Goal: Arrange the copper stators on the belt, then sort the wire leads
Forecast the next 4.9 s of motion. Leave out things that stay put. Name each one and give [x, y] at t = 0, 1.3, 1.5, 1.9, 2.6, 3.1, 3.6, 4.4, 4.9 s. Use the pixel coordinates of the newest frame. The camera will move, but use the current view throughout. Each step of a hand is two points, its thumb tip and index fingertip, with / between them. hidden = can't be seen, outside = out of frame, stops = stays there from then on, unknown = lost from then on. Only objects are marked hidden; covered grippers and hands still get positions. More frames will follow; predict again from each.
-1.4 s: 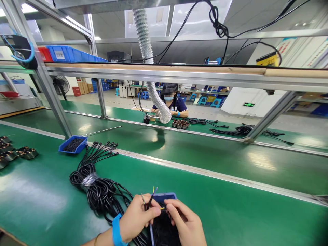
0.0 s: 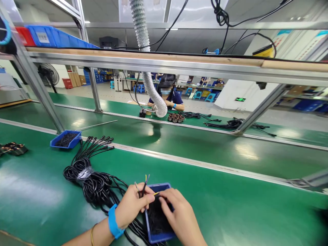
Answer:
left hand: [159, 197]/[154, 198] [160, 205]/[158, 205] [157, 208]/[157, 202] [157, 205]/[156, 202] [156, 197]/[154, 200] [161, 196]/[153, 201] [162, 198]/[154, 202] [161, 199]/[155, 203] [162, 201]/[155, 205]
right hand: [160, 200]/[155, 198] [166, 199]/[160, 197] [163, 201]/[160, 203] [159, 202]/[157, 202] [157, 202]/[153, 204] [163, 198]/[158, 202] [169, 196]/[165, 202] [166, 198]/[162, 196] [165, 199]/[161, 199]

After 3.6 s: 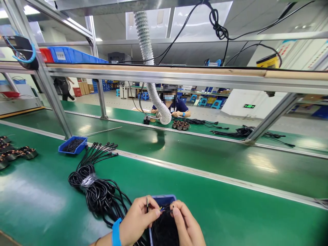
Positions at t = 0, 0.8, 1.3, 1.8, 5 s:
right hand: [173, 208]/[169, 214] [170, 209]/[166, 207] [169, 210]/[165, 210] [164, 214]/[160, 215] [163, 207]/[160, 209]

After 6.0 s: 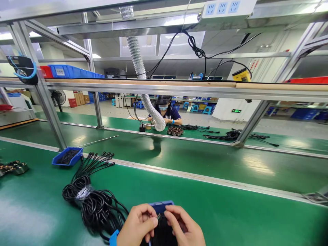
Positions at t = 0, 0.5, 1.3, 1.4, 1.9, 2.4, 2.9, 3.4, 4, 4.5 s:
tied bundle of black cables: [94, 202] [94, 201] [94, 202] [94, 202] [94, 202] [94, 203] [93, 203] [93, 203] [93, 203] [98, 208]
blue bin of black sleeves: [161, 226] [161, 226] [161, 226] [161, 226] [161, 226] [161, 226] [161, 226] [161, 226] [161, 226] [164, 232]
left hand: [162, 218]/[155, 221] [163, 223]/[156, 224] [161, 221]/[156, 223] [162, 221]/[155, 224] [162, 225]/[156, 228] [164, 226]/[157, 226] [163, 230]/[158, 231] [163, 227]/[156, 225] [162, 229]/[152, 216] outside
right hand: [165, 212]/[163, 210] [166, 213]/[163, 212] [164, 219]/[157, 216] [166, 214]/[163, 209] [165, 215]/[163, 215] [165, 218]/[163, 219] [166, 222]/[165, 222] [162, 222]/[157, 220] [157, 223]/[156, 223] [175, 206]/[173, 192]

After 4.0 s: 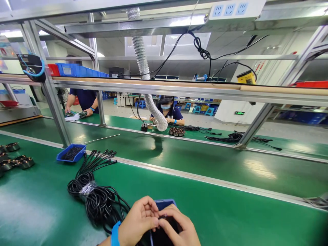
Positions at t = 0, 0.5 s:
tied bundle of black cables: [97, 198] [103, 203]
left hand: [164, 225]/[154, 213] outside
right hand: [160, 219]/[158, 219] [177, 205]/[175, 191]

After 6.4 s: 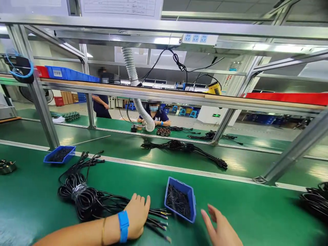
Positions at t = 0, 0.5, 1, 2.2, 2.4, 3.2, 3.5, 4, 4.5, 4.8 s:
tied bundle of black cables: [92, 197] [93, 194] [91, 193] [93, 190] stops
blue bin of black sleeves: [180, 200] [195, 206] hidden [154, 205] stops
left hand: [142, 227]/[150, 201] [149, 221]/[149, 209] [152, 186]/[154, 187] [153, 190]/[149, 194] [154, 191]/[150, 196] [154, 190]/[152, 195] [154, 191]/[151, 195] [154, 191]/[147, 197] stops

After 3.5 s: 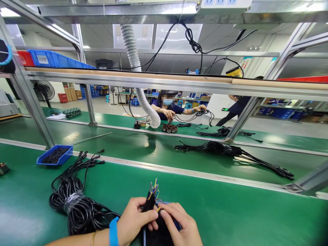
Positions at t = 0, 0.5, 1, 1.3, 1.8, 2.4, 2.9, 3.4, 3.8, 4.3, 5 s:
left hand: [163, 212]/[157, 213] [162, 212]/[153, 216] [162, 213]/[153, 216] [161, 212]/[154, 215] [161, 217]/[155, 220] [159, 220]/[157, 217] [163, 221]/[156, 214] [161, 209]/[157, 206] [158, 202]/[153, 208] [159, 218]/[153, 222] [164, 214]/[156, 216]
right hand: [162, 211]/[156, 207] [171, 214]/[162, 202] [168, 219]/[160, 204] [169, 211]/[165, 207] [170, 212]/[161, 211] [163, 216]/[157, 213] [158, 220]/[156, 216] [153, 228]/[153, 222] [159, 218]/[155, 222] [163, 216]/[159, 218] [166, 208]/[159, 205]

